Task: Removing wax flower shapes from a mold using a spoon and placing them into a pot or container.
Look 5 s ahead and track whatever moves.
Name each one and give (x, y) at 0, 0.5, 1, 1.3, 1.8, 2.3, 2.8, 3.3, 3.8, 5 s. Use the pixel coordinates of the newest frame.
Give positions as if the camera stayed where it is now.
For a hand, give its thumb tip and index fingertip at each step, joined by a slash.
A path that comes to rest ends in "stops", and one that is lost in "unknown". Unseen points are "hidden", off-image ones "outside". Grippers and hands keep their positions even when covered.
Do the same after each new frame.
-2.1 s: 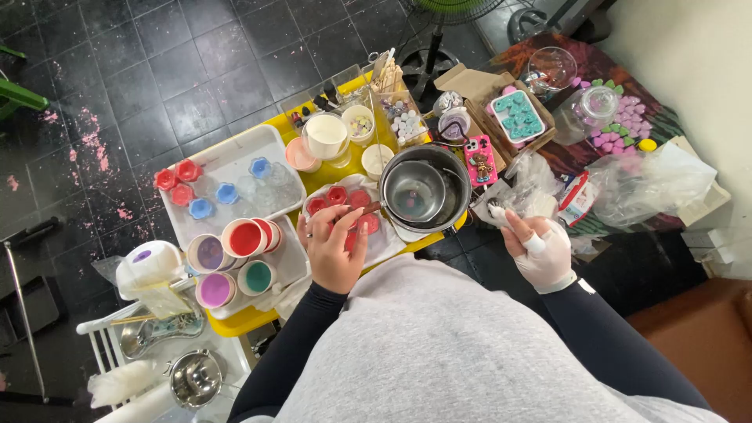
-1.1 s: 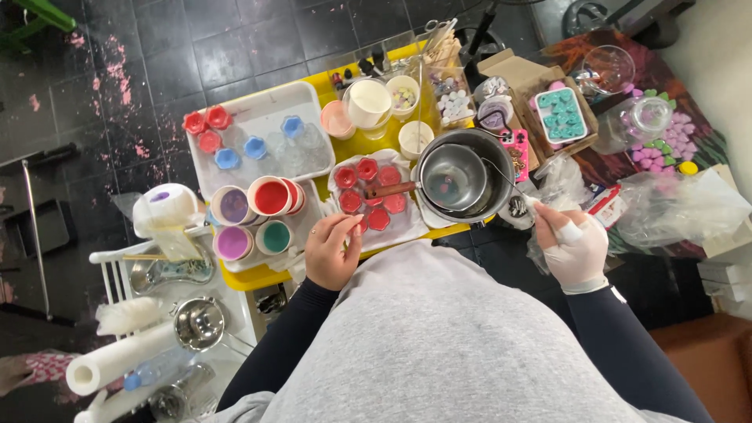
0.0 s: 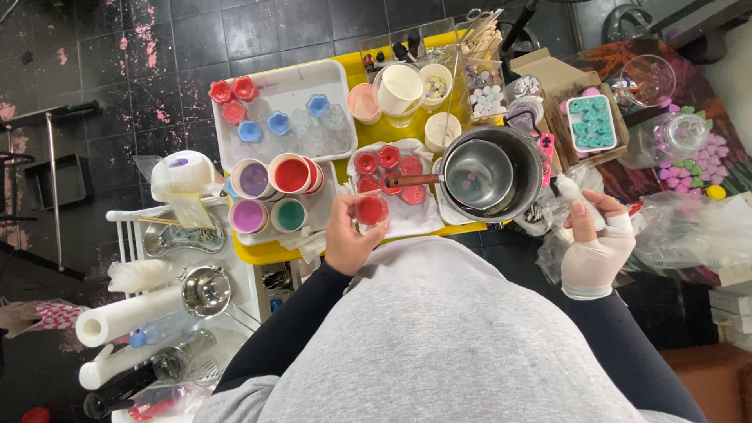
flower-shaped glass mold with red wax: (371, 211) (393, 225) (405, 226) (404, 224) (402, 241) (413, 253) (416, 246) (417, 232) (415, 228) (413, 227)
metal spoon with white-wrapped handle: (563, 183) (547, 240) (480, 266) (453, 269) (457, 272) (470, 242) (471, 239) (460, 249) (462, 263) (459, 269)
left hand: (387, 222)/(364, 201) (431, 237)/(421, 208) (435, 230)/(425, 205) (435, 229)/(422, 201) (431, 247)/(425, 220) (436, 264)/(436, 233) (442, 274)/(449, 212) (443, 254)/(442, 224) (443, 253)/(441, 220) (437, 247)/(437, 217)
right hand: (578, 205)/(586, 195) (604, 283)/(581, 238) (504, 332)/(511, 289) (452, 332)/(470, 310) (449, 324)/(464, 288) (466, 265)/(475, 229) (483, 277)/(475, 233) (464, 298)/(469, 257) (475, 324)/(475, 279) (452, 324)/(471, 296)

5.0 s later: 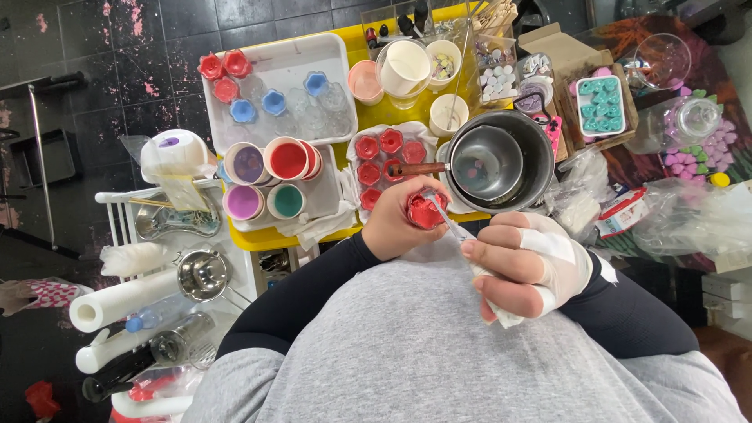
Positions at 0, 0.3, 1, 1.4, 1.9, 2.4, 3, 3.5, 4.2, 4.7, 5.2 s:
flower-shaped glass mold with red wax: (425, 209) (426, 221) (425, 219) (422, 218) (418, 210) (442, 222) (439, 209) (438, 201) (438, 216) (441, 218) (437, 191)
metal spoon with white-wrapped handle: (472, 253) (470, 247) (475, 177) (469, 168) (457, 158) (489, 227) (501, 228) (538, 233) (493, 246) (497, 173) (486, 210)
left hand: (445, 231)/(446, 200) (444, 238)/(446, 211) (442, 233)/(444, 203) (439, 230)/(440, 197) (435, 221)/(432, 190) (457, 251)/(467, 217) (458, 235)/(461, 207) (462, 224)/(459, 194) (459, 231)/(457, 203) (458, 231)/(457, 200) (458, 208)/(452, 179)
right hand: (463, 309)/(486, 281) (463, 296)/(477, 256) (484, 164)/(488, 153) (481, 147)/(486, 138) (464, 135)/(471, 130) (487, 268)/(490, 223) (522, 278)/(520, 228) (578, 294)/(565, 236) (483, 299)/(502, 251) (517, 159)/(516, 151) (473, 220)/(496, 193)

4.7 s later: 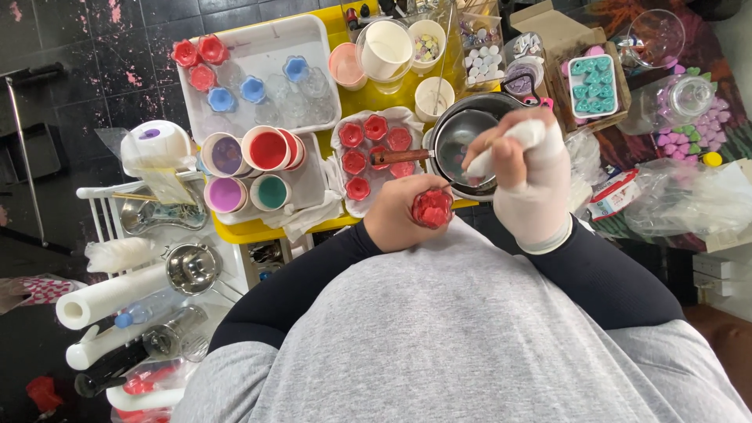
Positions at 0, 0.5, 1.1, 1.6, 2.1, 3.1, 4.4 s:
flower-shaped glass mold with red wax: (431, 208) (427, 181) (440, 181) (412, 170) (392, 157) (392, 154) (432, 179)
metal spoon with white-wrapped handle: (485, 161) (474, 200) (529, 166) (527, 179) (487, 191) (486, 173) (489, 229)
left hand: (449, 221)/(447, 189) (448, 198)/(442, 168) (460, 206)/(460, 162) (438, 180)/(425, 153) (416, 165)/(397, 140) (421, 160)/(398, 135) (454, 195)/(447, 162)
right hand: (504, 146)/(505, 137) (461, 210)/(484, 182) (569, 183)/(565, 148) (521, 193)/(541, 183) (499, 217)/(491, 214) (481, 176)/(478, 170) (474, 257)/(496, 238)

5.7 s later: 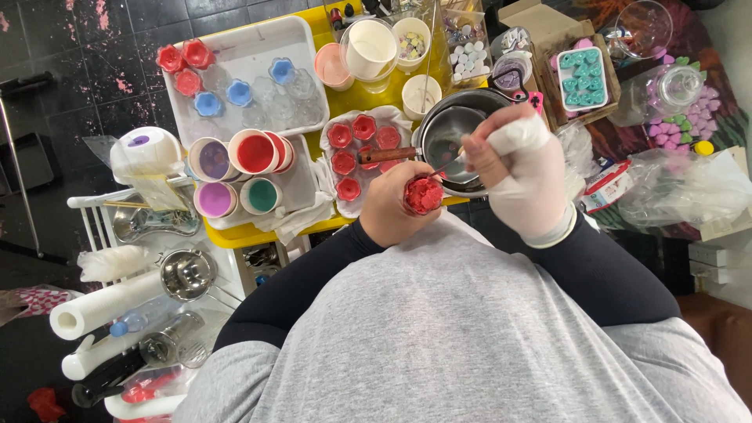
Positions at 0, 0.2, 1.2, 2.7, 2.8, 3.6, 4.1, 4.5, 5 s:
flower-shaped glass mold with red wax: (423, 195) (425, 193) (442, 160) (438, 146) (438, 144) (441, 153) (438, 161) (445, 180) (445, 184)
metal spoon with white-wrapped handle: (476, 150) (473, 146) (504, 130) (545, 146) (545, 162) (477, 201) (476, 205) (491, 192) (496, 142)
left hand: (440, 209)/(430, 172) (441, 207)/(433, 172) (457, 179)/(437, 142) (447, 163)/(449, 116) (453, 157)/(446, 126) (456, 170)/(448, 132) (451, 176)/(445, 140) (458, 193)/(453, 160) (459, 198)/(454, 164)
right hand: (466, 145)/(483, 154) (474, 130)/(487, 135) (538, 101)/(518, 114) (576, 168)/(562, 161) (569, 200)/(567, 185) (461, 236)/(478, 221) (457, 236)/(477, 221) (468, 197)/(483, 184) (509, 120)/(513, 134)

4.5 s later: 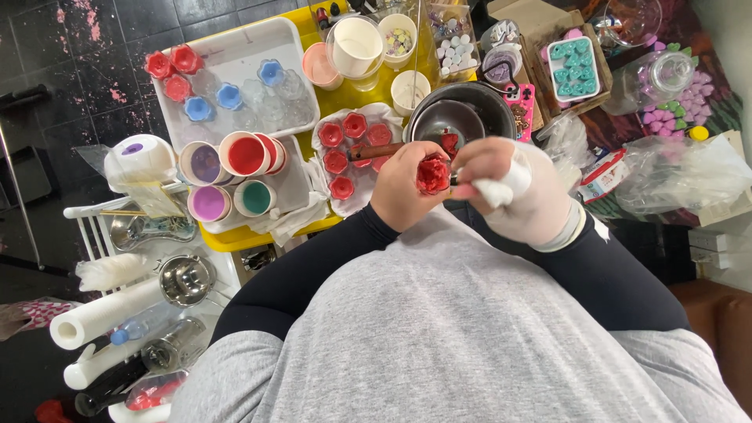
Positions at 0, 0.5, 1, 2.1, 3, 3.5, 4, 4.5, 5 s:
flower-shaped glass mold with red wax: (432, 175) (433, 178) (431, 169) (441, 140) (412, 142) (417, 141) (419, 134) (436, 141) (436, 148)
metal spoon with white-wrapped handle: (475, 186) (480, 134) (490, 124) (482, 181) (461, 202) (480, 178) (507, 154) (519, 190) (477, 203)
left hand: (447, 188)/(439, 154) (448, 193)/(441, 158) (446, 179)/(438, 147) (445, 133)/(453, 122) (415, 125)/(426, 108) (418, 127)/(430, 112) (415, 145)/(426, 107) (460, 157)/(437, 107) (451, 162)/(435, 126)
right hand: (453, 191)/(467, 178) (491, 111)/(496, 126) (512, 87)/(507, 96) (479, 201)/(483, 199) (452, 218)/(454, 212) (477, 193)/(480, 184) (493, 154)/(500, 148) (514, 198)/(538, 195) (458, 231)/(478, 223)

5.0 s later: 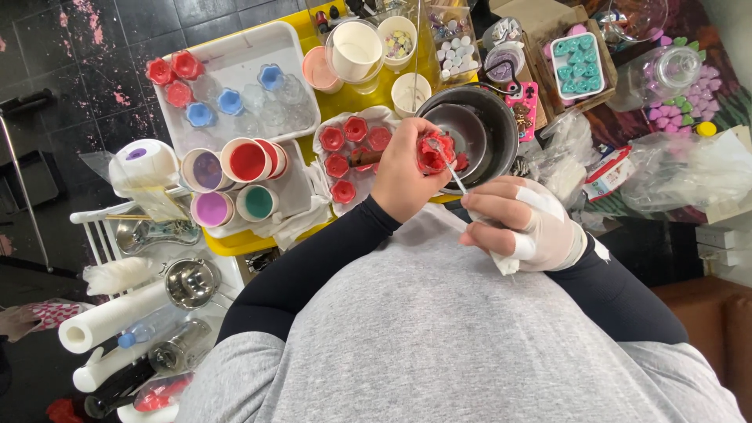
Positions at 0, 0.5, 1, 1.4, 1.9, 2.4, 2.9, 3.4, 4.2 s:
flower-shaped glass mold with red wax: (434, 153) (429, 159) (430, 164) (432, 171) (435, 176) (435, 164) (419, 142) (390, 148) (426, 161)
metal spoon with white-wrapped handle: (474, 208) (470, 209) (473, 213) (470, 213) (491, 147) (503, 138) (481, 172) (498, 186) (485, 213)
left hand: (449, 166)/(431, 131) (443, 169)/(430, 135) (440, 174)/(434, 141) (439, 180)/(438, 151) (444, 184)/(439, 154) (439, 178)/(434, 140) (423, 155)/(417, 121) (416, 152)/(386, 125) (445, 176)/(432, 139)
right hand: (456, 236)/(475, 228) (454, 240)/(473, 231) (457, 246)/(476, 236) (451, 228)/(467, 218) (490, 141)/(500, 156) (528, 107)/(522, 112) (482, 199)/(483, 194) (485, 191)/(491, 186) (471, 241)/(487, 231)

